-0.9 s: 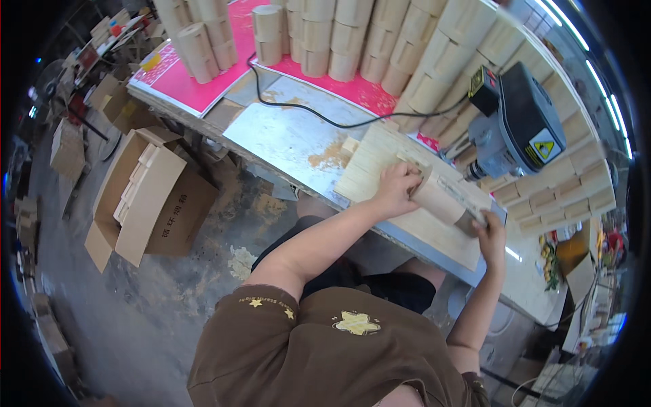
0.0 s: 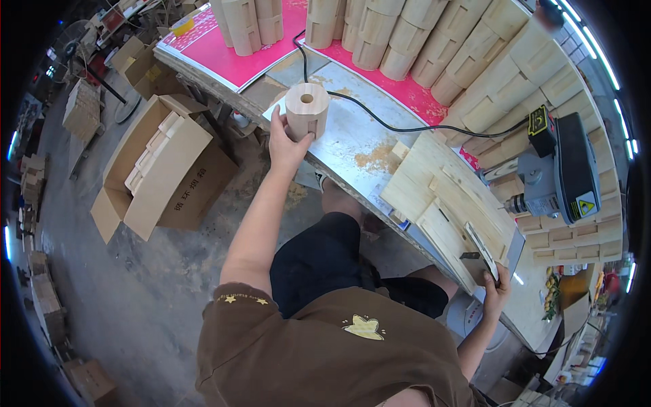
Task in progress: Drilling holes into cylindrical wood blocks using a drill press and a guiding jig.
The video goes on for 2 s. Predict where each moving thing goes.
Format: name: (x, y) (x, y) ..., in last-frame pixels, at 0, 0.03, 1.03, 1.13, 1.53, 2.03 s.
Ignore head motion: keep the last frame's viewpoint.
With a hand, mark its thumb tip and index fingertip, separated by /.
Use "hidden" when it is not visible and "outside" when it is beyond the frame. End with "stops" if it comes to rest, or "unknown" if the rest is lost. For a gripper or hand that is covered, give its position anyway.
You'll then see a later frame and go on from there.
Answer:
cylindrical wood block with drilled hole: (306, 110) (306, 110) outside outside outside outside
wooden guiding jig with handle: (460, 245) (460, 245) (461, 260) stops
left hand: (311, 135)/(279, 106) (311, 135)/(280, 108) outside outside outside (341, 15)/(310, 7)
right hand: (485, 274)/(492, 264) (485, 275)/(492, 265) (483, 291)/(489, 284) stops

